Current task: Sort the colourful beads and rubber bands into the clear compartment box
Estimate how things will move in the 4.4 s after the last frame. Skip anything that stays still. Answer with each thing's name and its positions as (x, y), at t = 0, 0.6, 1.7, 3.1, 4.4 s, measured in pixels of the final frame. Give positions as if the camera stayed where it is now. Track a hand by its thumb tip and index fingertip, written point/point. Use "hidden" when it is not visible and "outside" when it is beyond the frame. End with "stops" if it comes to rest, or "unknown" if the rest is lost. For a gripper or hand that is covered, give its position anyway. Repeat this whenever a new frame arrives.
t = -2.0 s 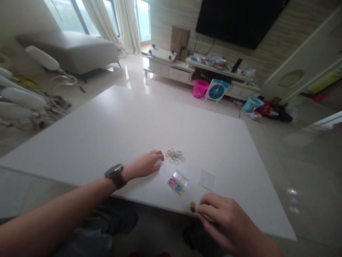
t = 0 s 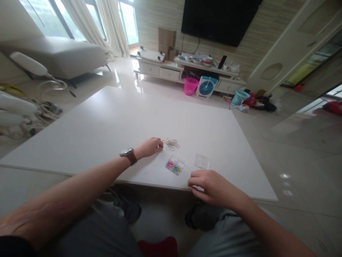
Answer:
small bunch of yellowish rubber bands: hidden (160, 148) (160, 149) (170, 154) hidden
left hand: (161, 149)/(162, 150) (158, 145)/(160, 147) (160, 145)/(158, 148) (169, 153)/(169, 154) (180, 166)/(181, 166)
right hand: (194, 189)/(197, 194) (194, 190)/(198, 195) (193, 191)/(196, 196) (192, 196)/(195, 199) (195, 198)/(198, 201)

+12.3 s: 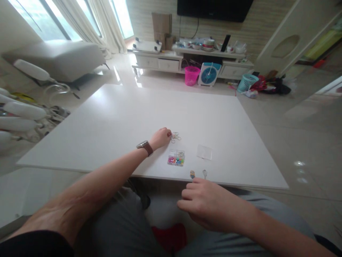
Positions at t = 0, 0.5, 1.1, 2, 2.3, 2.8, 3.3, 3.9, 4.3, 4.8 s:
small bunch of pastel rubber bands: hidden (167, 135) (181, 149) (181, 150) (182, 153) (181, 155) hidden hidden hidden hidden
left hand: (169, 138)/(171, 138) (166, 134)/(168, 135) (180, 151)/(179, 151) (178, 150)/(179, 150) (174, 158)/(177, 148) (173, 162)/(177, 154) stops
right hand: (188, 210)/(190, 213) (190, 206)/(191, 208) (180, 153)/(182, 148) (183, 151)/(183, 151) (185, 153)/(184, 153) (183, 156)/(180, 156) (185, 157)/(180, 156) (185, 157)/(182, 158) (183, 159)/(182, 158) (182, 156)/(182, 157)

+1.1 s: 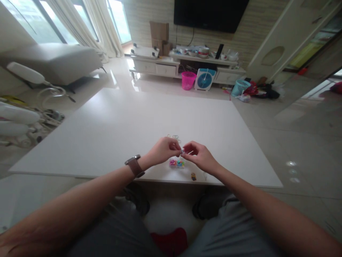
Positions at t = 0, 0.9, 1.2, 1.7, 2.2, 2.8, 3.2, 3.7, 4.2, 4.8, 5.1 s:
left hand: (181, 153)/(180, 153) (179, 152)/(179, 153) (175, 161)/(177, 150) (173, 165)/(178, 157) (173, 165)/(178, 158) (173, 165)/(177, 159) (173, 165)/(177, 159) (174, 166)/(178, 159) (174, 167)/(178, 160) (175, 169)/(179, 160) (165, 141)/(167, 141)
right hand: (181, 155)/(183, 150) (183, 154)/(183, 153) (185, 155)/(184, 156) (183, 158)/(180, 159) (185, 160)/(180, 159) (185, 159)/(182, 160) (183, 161)/(182, 160) (183, 159)/(182, 160) (185, 160)/(181, 162) stops

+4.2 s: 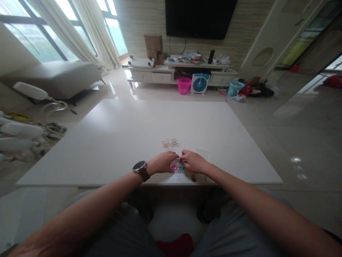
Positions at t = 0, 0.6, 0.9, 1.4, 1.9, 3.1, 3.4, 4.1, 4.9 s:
small bunch of pale rubber bands: hidden hidden (167, 145) (165, 149) (163, 153) (162, 156) (173, 156) (183, 161) (183, 161)
left hand: (174, 170)/(177, 163) (175, 172)/(178, 163) (164, 146)/(166, 146) (164, 149)/(165, 150) (161, 152)/(161, 154) (159, 155)/(159, 157) (171, 154)/(171, 155) (183, 162)/(184, 162) (177, 154)/(181, 156)
right hand: (184, 163)/(181, 164) (186, 163)/(182, 164) (185, 164)/(182, 165) (186, 169)/(183, 169) (184, 170)/(182, 171) (187, 164)/(187, 165) (192, 156)/(190, 157) stops

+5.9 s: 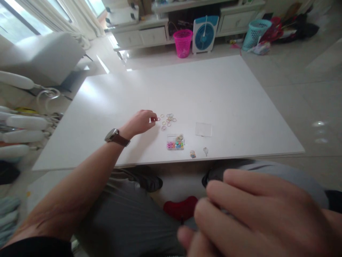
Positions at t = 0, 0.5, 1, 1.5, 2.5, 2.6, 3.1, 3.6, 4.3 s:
small bunch of coloured rubber bands: (164, 126) (164, 126) (163, 128) (161, 131) (178, 137) stops
left hand: (152, 122)/(156, 123) (157, 126)/(159, 127) (163, 127)/(164, 126) (160, 130)/(159, 132) (178, 138)/(180, 140) (178, 137)/(180, 138) (173, 135)/(177, 137) (154, 120)/(156, 120) (163, 125)/(167, 126)
right hand: (192, 230)/(206, 248) (180, 178)/(195, 180) (189, 176)/(191, 174) (188, 176)/(188, 173) (192, 176)/(192, 174) stops

